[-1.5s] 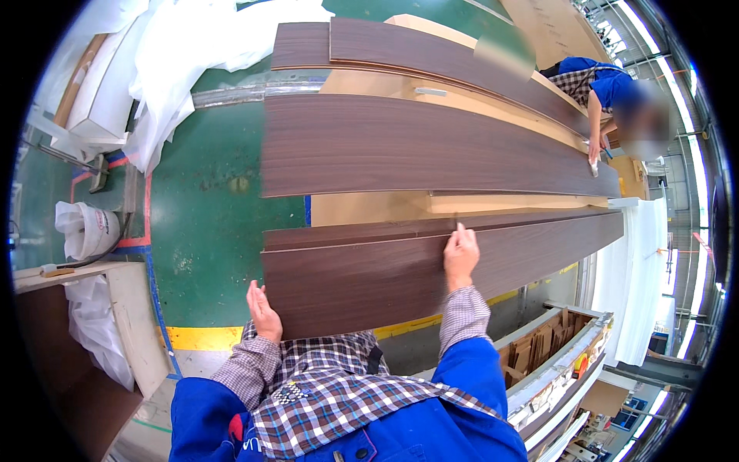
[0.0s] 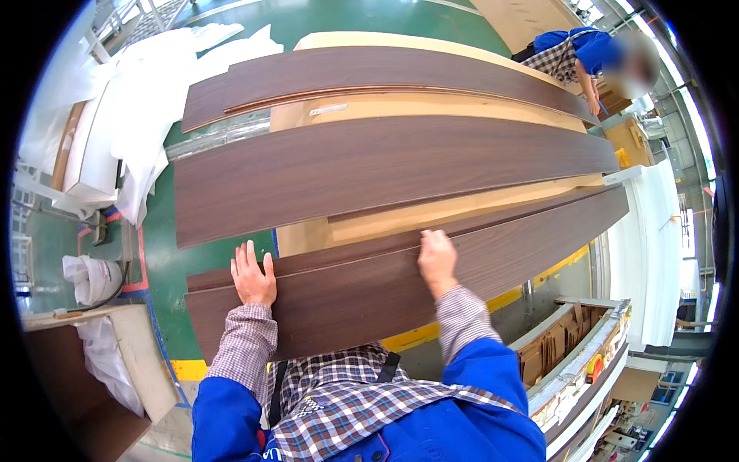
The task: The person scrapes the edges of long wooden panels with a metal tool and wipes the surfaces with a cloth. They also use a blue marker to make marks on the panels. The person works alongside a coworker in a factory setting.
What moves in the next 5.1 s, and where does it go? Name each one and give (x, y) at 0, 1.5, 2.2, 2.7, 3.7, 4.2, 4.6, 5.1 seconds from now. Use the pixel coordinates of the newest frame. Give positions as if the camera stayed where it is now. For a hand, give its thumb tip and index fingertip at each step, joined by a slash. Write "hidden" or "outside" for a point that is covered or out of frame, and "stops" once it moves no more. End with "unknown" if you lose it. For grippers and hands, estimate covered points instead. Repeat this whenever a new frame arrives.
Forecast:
flat metal scraper blade: (425, 232) (533, 199) (393, 231) (484, 214) (462, 217) (506, 209) (559, 193) (515, 203)
left hand: (265, 257)/(247, 242) (360, 245)/(341, 231) (350, 242)/(334, 227) (345, 242)/(326, 228) (342, 244)/(324, 231) (324, 244)/(307, 234) (433, 222)/(419, 205) (462, 216)/(447, 198)
right hand: (425, 237)/(424, 236) (534, 206)/(535, 202) (401, 237)/(400, 235) (484, 218)/(483, 214) (465, 222)/(465, 220) (508, 214)/(507, 214) (560, 198)/(560, 196) (518, 209)/(516, 209)

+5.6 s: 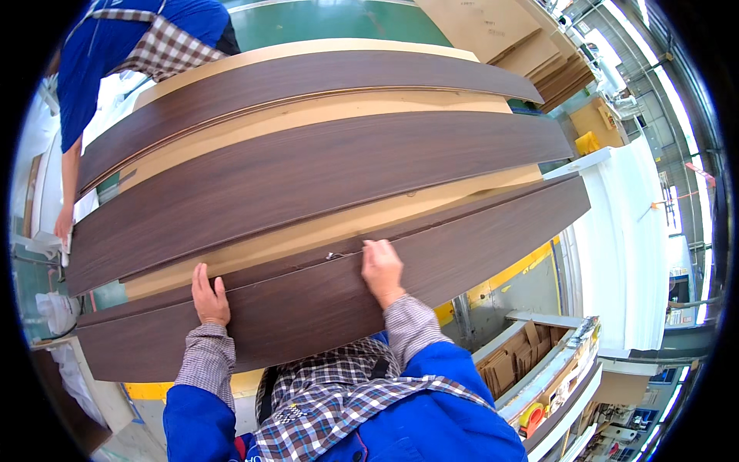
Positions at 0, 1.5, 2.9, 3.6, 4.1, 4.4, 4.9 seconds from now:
flat metal scraper blade: (364, 241) (425, 225) (462, 215) (559, 177) (549, 183) (514, 200) (577, 180)
left hand: (216, 279)/(202, 265) (344, 234)/(323, 221) (443, 208)/(427, 195) (467, 199)/(454, 190) (498, 187)/(488, 175) (492, 187)/(482, 176) (487, 188)/(477, 180)
right hand: (367, 247)/(366, 244) (428, 231)/(426, 226) (467, 220)/(466, 215) (561, 181)/(561, 179) (551, 185)/(550, 186) (519, 204)/(519, 204) (576, 180)/(575, 182)

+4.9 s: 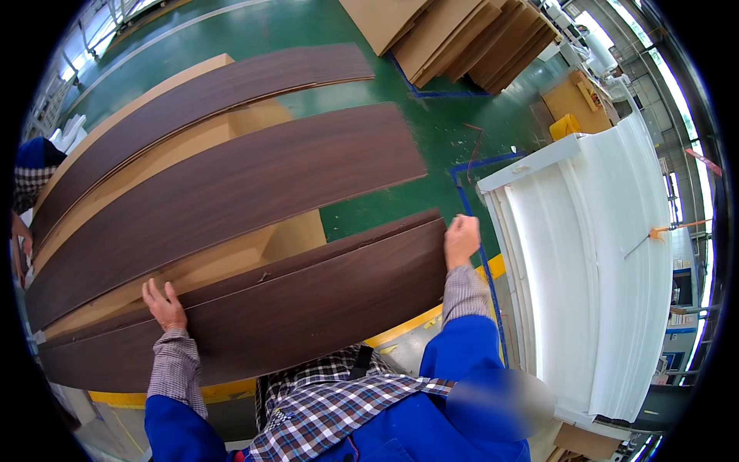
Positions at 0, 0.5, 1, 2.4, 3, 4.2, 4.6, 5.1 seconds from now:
flat metal scraper blade: (457, 217) (366, 244) (345, 249) (456, 217) (399, 231) (482, 339) (496, 338) (476, 268)
left hand: (169, 284)/(153, 275) (224, 273)/(209, 257) (222, 274)/(207, 260) (226, 276)/(213, 262) (231, 273)/(215, 261) (411, 250)/(398, 222) (441, 304)/(441, 273) (164, 351)/(155, 359)
right hand: (452, 219)/(452, 221) (372, 248)/(374, 250) (357, 254)/(358, 253) (456, 220)/(456, 220) (401, 234)/(402, 235) (482, 333)/(484, 333) (495, 337)/(498, 333) (469, 266)/(473, 258)

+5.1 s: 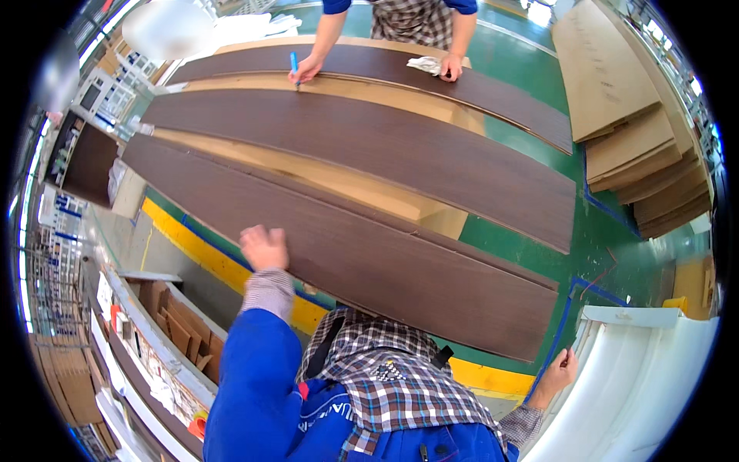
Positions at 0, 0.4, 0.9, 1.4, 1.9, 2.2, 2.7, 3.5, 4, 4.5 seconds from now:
flat metal scraper blade: (567, 358) (551, 312) (509, 328) (298, 295) (266, 331) (224, 320) (209, 352) (160, 264) (159, 245) (138, 244)
left hand: (278, 238)/(260, 237) (390, 286)/(384, 259) (308, 264)/(295, 247) (299, 297)/(315, 293) (257, 324)/(269, 324) (217, 315)/(226, 315) (201, 349)/(208, 348) (155, 260)/(162, 261) (154, 242)/(161, 243) (134, 241)/(139, 242)
right hand: (565, 352)/(570, 349) (551, 313)/(555, 308) (505, 322)/(508, 318) (310, 301)/(306, 282) (313, 285)/(325, 238) (264, 247)/(272, 210) (202, 211)/(207, 181) (238, 188)/(247, 161) (205, 187)/(215, 159) (135, 195)/(137, 184)

